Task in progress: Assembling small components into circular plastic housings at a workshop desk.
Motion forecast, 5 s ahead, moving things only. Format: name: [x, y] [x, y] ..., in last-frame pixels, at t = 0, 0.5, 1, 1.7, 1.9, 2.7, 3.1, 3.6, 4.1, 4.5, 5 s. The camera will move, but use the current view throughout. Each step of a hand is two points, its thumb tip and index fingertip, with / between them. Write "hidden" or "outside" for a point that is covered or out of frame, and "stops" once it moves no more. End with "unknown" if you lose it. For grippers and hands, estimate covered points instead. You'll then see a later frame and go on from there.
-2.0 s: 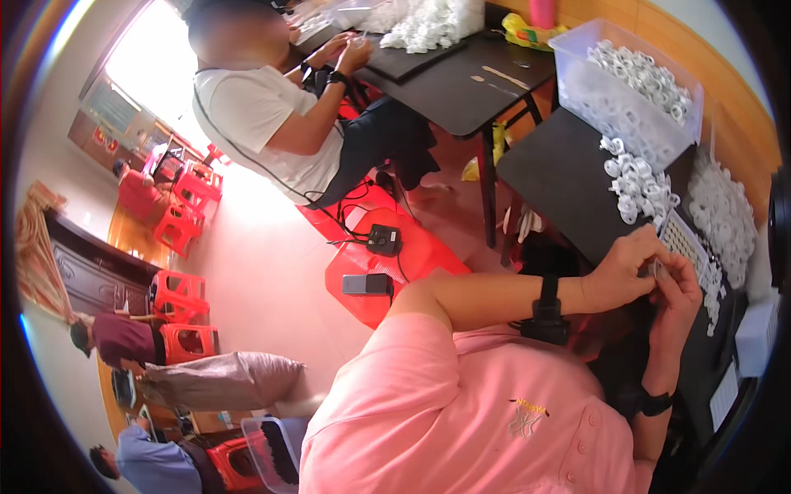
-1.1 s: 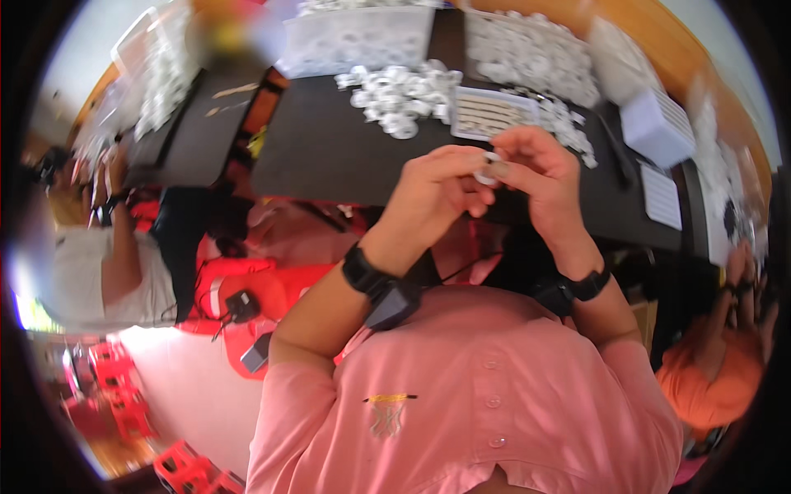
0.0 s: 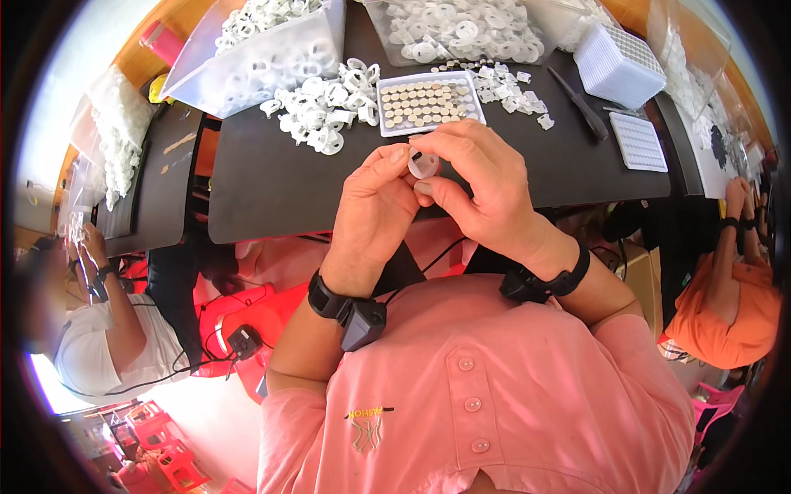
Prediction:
round white plastic housing: [424, 163] [431, 174] [408, 154] [410, 157] [407, 151] [410, 126] [414, 130] [425, 151] stops
silver button cell battery: hidden hidden hidden [466, 108] [449, 128] [385, 203] [394, 201] [423, 148] [426, 152] stops
left hand: [395, 146]/[413, 151] [406, 161]/[425, 164] [387, 150]/[405, 141] [389, 156]/[404, 143] [384, 151]/[403, 140] [387, 123]/[401, 117] [394, 128]/[409, 123] [400, 142]/[425, 138] [403, 145]/[425, 142] stops
right hand: [442, 172]/[427, 146] [444, 188]/[431, 160] [480, 101]/[484, 97] [473, 111]/[481, 107] [456, 127]/[461, 132] [400, 206]/[393, 200] [403, 206]/[404, 192] [443, 146]/[437, 143] [438, 150]/[442, 147] [443, 150]/[446, 149] [438, 160]/[445, 164]

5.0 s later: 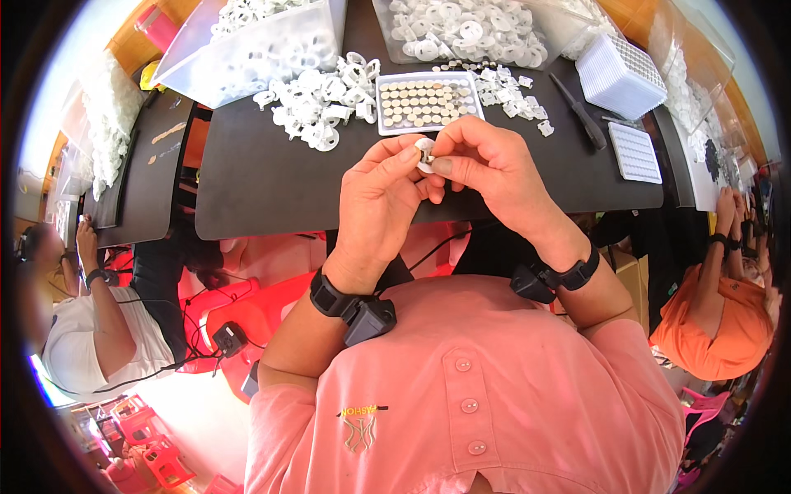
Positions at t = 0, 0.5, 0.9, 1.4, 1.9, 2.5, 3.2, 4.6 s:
right hand: [438, 163]/[444, 167] [444, 154]/[448, 159] [434, 155]/[444, 166] [441, 161]/[450, 165] [447, 169]/[442, 159] [442, 155]/[441, 146] [455, 137]/[458, 133] [469, 112]/[470, 109]

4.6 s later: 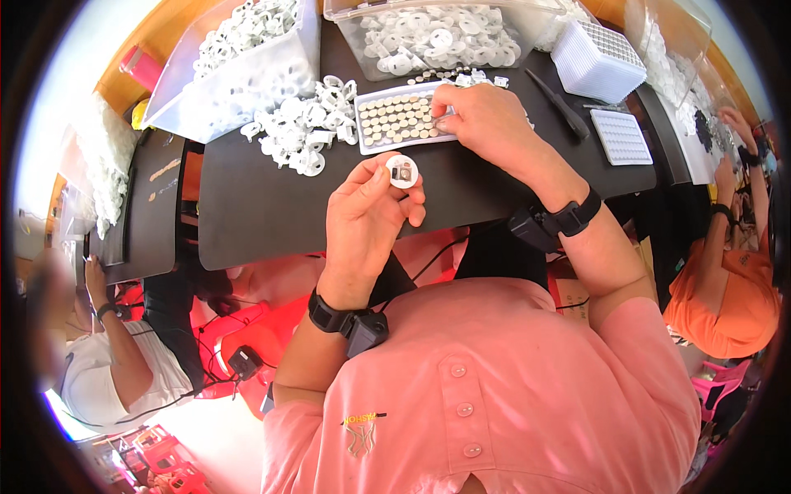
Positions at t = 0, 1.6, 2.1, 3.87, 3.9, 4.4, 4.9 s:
silver button cell battery: [435, 121] [455, 174] [430, 160] [404, 168] [404, 168] [403, 166] hidden
right hand: [447, 121]/[448, 118] [474, 179]/[464, 167] [440, 166]/[445, 158] [424, 165]/[418, 165] [423, 164]/[419, 164] [408, 162]/[417, 160] [409, 166]/[418, 163]

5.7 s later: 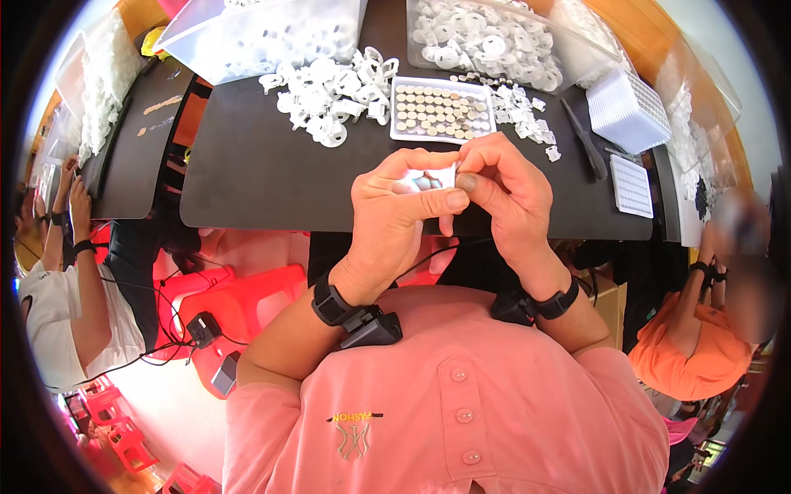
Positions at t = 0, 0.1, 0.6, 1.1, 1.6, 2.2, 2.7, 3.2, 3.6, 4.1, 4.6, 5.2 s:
round white plastic housing: [426, 182] [425, 181] [443, 175] [441, 174] [434, 170] [432, 167] [434, 166] [437, 173] stops
small white plastic cover: [552, 153] [552, 153] [552, 153] [552, 153] [547, 158] [447, 167] [447, 165] [447, 173] stops
left hand: [459, 197]/[453, 162] [459, 197]/[454, 160] [437, 181]/[443, 154] [426, 168]/[446, 150] [412, 159]/[438, 149] [413, 153]/[439, 147] [416, 153]/[440, 150] [418, 157]/[439, 152] [418, 156]/[440, 153] [419, 158]/[441, 154] [418, 160]/[437, 159] [412, 159]/[437, 153]
right hand: [462, 176]/[468, 177] [463, 176]/[468, 177] [495, 186]/[505, 178] [567, 165]/[570, 159] [550, 160]/[554, 156] [451, 162]/[454, 163] [451, 161]/[457, 161] [451, 165]/[458, 162] [450, 162]/[460, 167] [444, 171]/[460, 174] [443, 173]/[445, 159] [442, 178]/[448, 158]

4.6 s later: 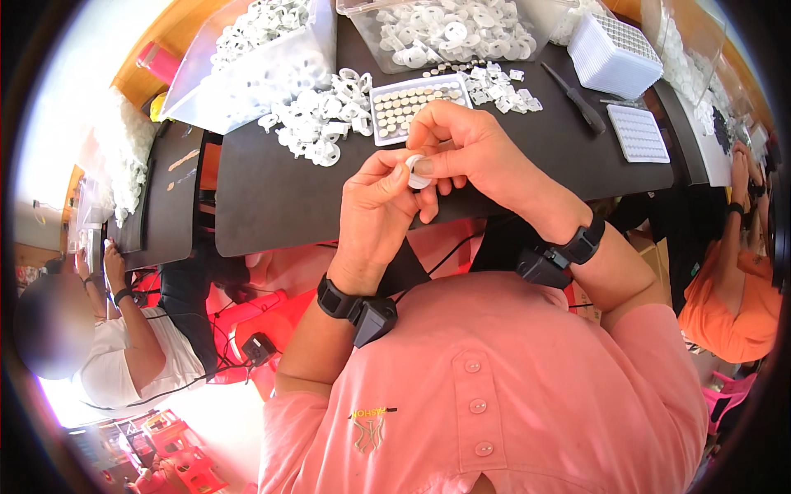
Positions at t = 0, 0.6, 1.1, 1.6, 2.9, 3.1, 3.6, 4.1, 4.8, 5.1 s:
right hand: [419, 166]/[420, 153] [419, 170]/[421, 151] [431, 166]/[435, 156] [430, 161]/[439, 154] [429, 167]/[443, 160] [428, 169]/[444, 162] [427, 170]/[440, 161] [423, 165]/[423, 146] [417, 164]/[424, 139] [424, 169]/[435, 153]

